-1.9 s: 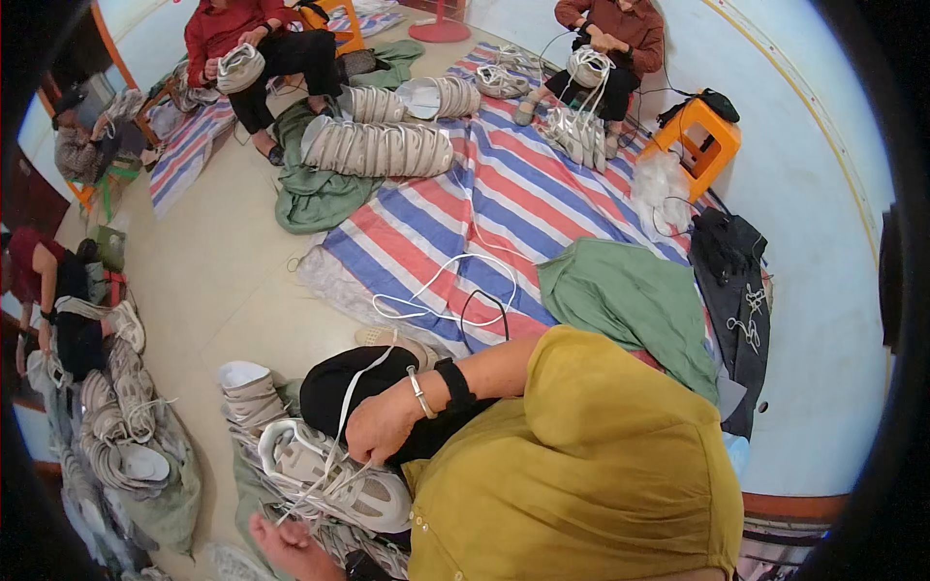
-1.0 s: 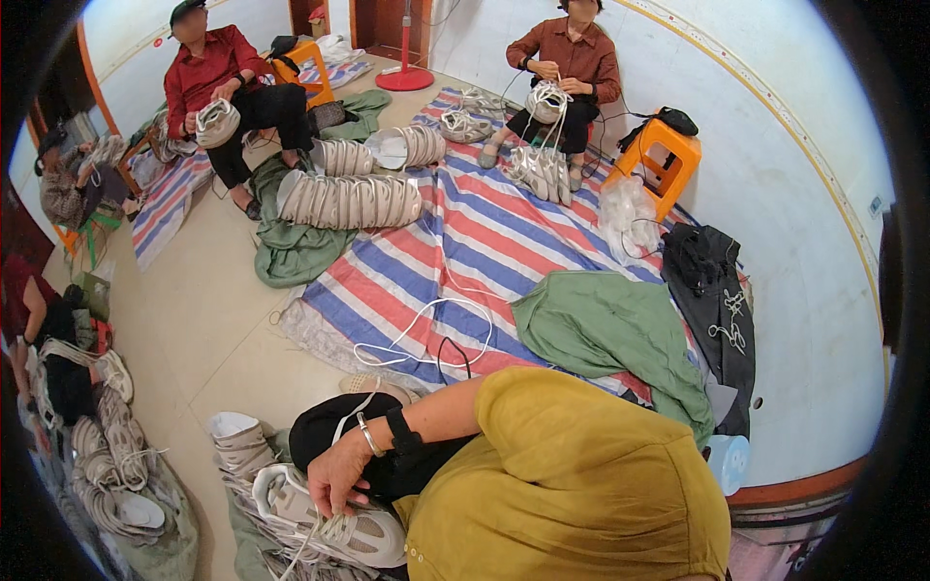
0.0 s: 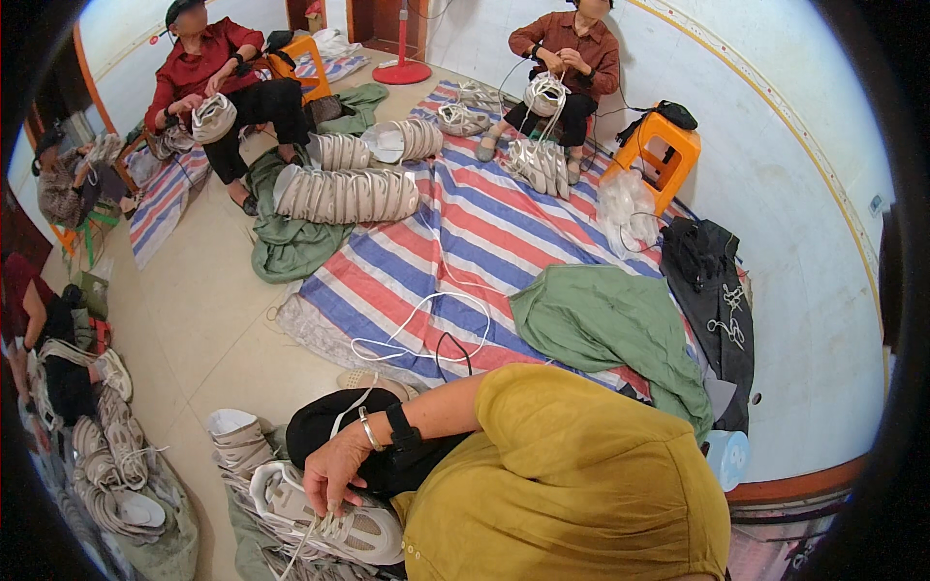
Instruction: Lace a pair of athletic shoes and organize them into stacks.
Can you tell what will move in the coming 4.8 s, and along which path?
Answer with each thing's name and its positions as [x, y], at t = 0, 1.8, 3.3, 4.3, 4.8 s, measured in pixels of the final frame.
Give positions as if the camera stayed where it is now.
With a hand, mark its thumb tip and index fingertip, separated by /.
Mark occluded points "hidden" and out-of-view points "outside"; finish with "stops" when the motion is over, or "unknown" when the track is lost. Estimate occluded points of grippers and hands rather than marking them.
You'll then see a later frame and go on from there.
left hand: outside [309, 533]/[299, 530] [316, 519]/[309, 518] [300, 524]/[306, 528] [303, 533]/[316, 537]
right hand: [338, 511]/[328, 514] [335, 515]/[327, 518] [335, 507]/[328, 513] [307, 462]/[302, 476] [305, 462]/[299, 476]

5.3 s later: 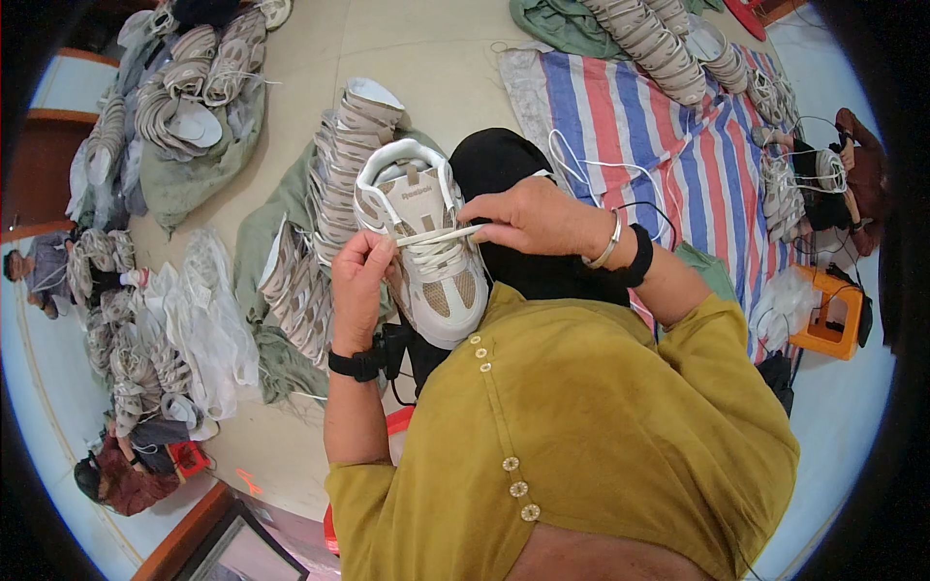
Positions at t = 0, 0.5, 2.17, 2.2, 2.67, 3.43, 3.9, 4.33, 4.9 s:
left hand: [387, 240]/[393, 253] [390, 239]/[391, 252] [383, 244]/[386, 262] [382, 245]/[384, 263] [379, 236]/[384, 257] [206, 334]/[207, 321] [199, 395]/[200, 385] [231, 364]/[231, 356] [367, 258]/[373, 258]
right hand: [481, 237]/[473, 221] [473, 247]/[470, 221] [497, 249]/[503, 244] [499, 251]/[504, 247] [625, 128]/[613, 118] [706, 216]/[703, 211] [618, 132]/[612, 126] [481, 215]/[480, 212] [470, 224]/[475, 218]

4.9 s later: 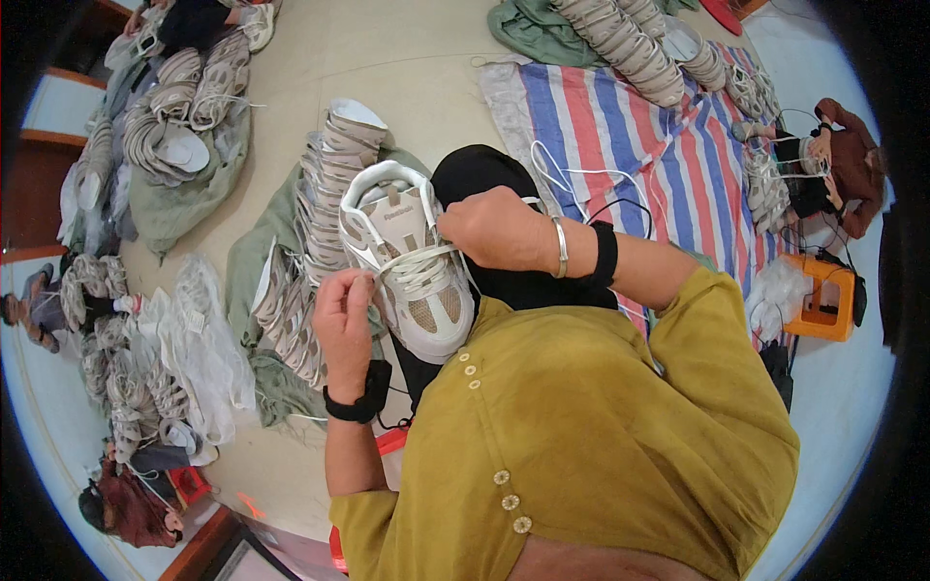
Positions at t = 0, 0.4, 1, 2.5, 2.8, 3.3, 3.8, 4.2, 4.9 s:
beige and white sneaker: [407, 261] [407, 263] [405, 263] [409, 240] [401, 257] [395, 263] [407, 259] stops
left hand: [357, 277]/[363, 277] [376, 277]/[377, 285] [367, 265]/[358, 268] [373, 252]/[364, 238] [361, 201]/[360, 215] [317, 201]/[331, 210] [349, 188]/[345, 185] [365, 202]/[360, 188] [362, 194]/[351, 184]
right hand: [456, 240]/[461, 233] [455, 243]/[457, 238] [429, 244]/[432, 242] [421, 243]/[403, 212] stops

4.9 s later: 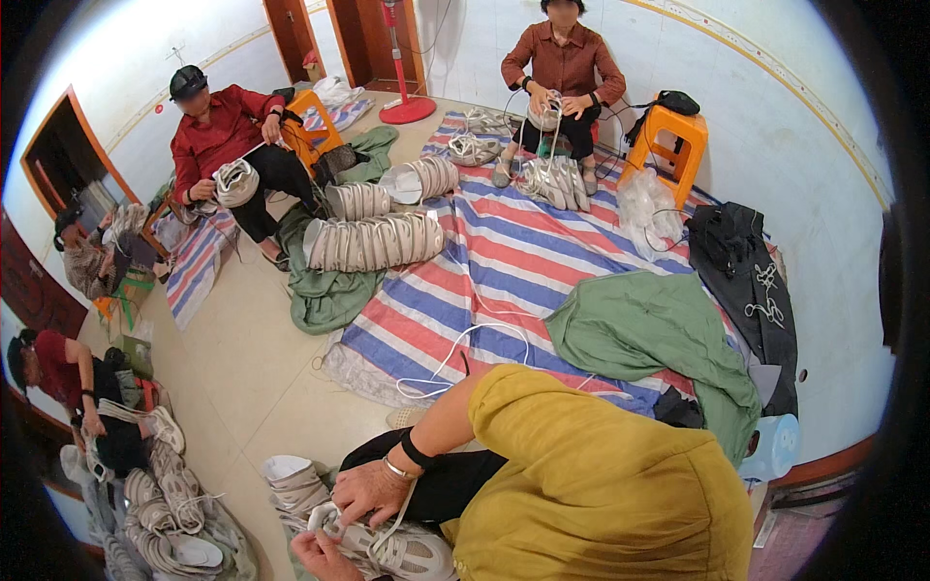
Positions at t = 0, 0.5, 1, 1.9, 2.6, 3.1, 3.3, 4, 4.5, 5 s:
left hand: [318, 535]/[310, 532] [329, 533]/[314, 522] [332, 538]/[330, 536] [367, 532]/[364, 532] [372, 536]/[364, 532] [373, 537]/[367, 534] [374, 537]/[368, 531] [318, 557]/[329, 553] [338, 555]/[336, 551] [345, 570]/[347, 566]
right hand: [379, 529]/[352, 523] [378, 529]/[353, 522] [376, 529]/[348, 520] [382, 530]/[352, 521] [382, 522]/[358, 519] [379, 522]/[359, 518] [379, 522]/[360, 517] [386, 534]/[360, 528] [388, 536]/[358, 528] [376, 499]/[372, 499]

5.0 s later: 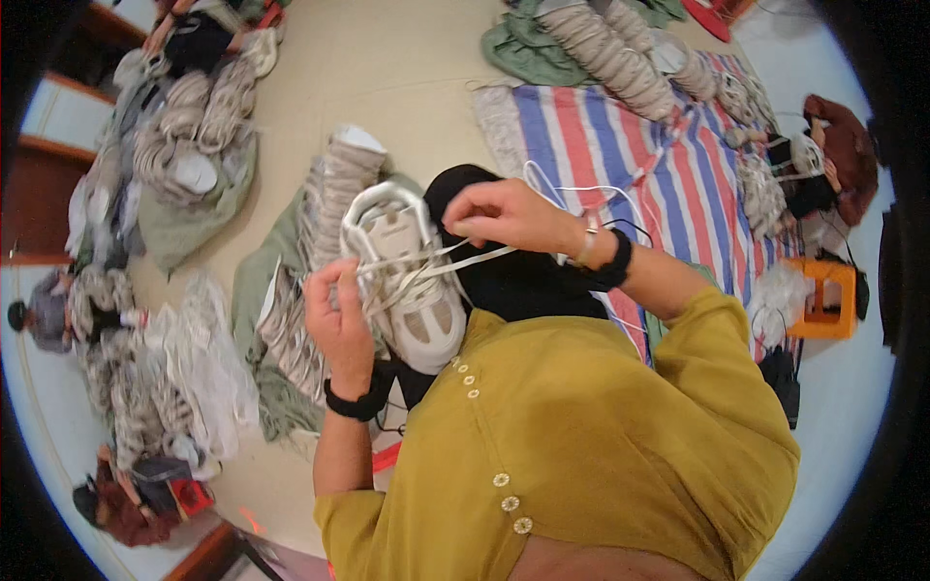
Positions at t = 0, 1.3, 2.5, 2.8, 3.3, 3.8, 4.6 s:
white shoelace: [411, 275] [424, 276] [429, 277] [420, 276] [416, 275] [439, 264] [436, 265]
left hand: [346, 275]/[352, 272] [418, 317]/[415, 312] [399, 307]/[393, 273] [396, 301]/[381, 290] [364, 272]/[354, 273] [417, 280]/[415, 271] [417, 288]/[419, 275]
right hand: [460, 230]/[452, 227] [423, 324]/[404, 312] [665, 104]/[645, 95] [513, 205]/[507, 198] [471, 272]/[467, 264] [512, 259]/[513, 249] [464, 239]/[454, 217]

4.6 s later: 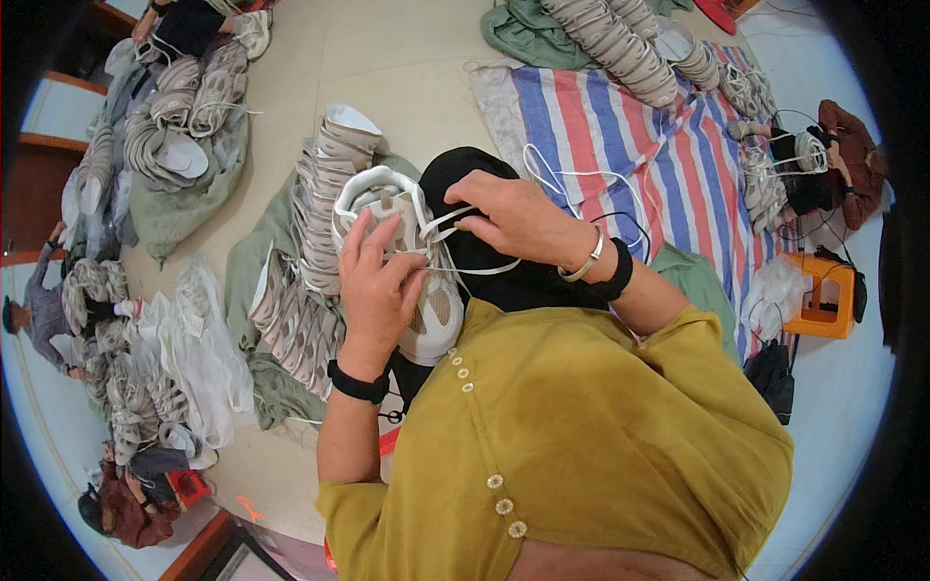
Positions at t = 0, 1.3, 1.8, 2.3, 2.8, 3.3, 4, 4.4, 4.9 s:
white shoelace: [437, 250] [514, 265] [439, 238] [407, 285] [398, 282] [405, 271] [407, 272] [414, 249] [412, 250]
left hand: [416, 273]/[419, 259] [422, 250]/[415, 245] [355, 268]/[347, 242] [379, 272]/[374, 255] [367, 275]/[358, 273] [383, 261]/[365, 266] [397, 262]/[384, 257] [369, 283]/[358, 276] [377, 274]/[373, 265]
right hand: [467, 222]/[457, 200] [762, 373]/[727, 361] [724, 121]/[712, 147] [422, 267]/[410, 259] [396, 276]/[394, 267] [381, 241]/[387, 237] [384, 227]/[393, 234] [478, 148]/[475, 155] [696, 114]/[697, 112]

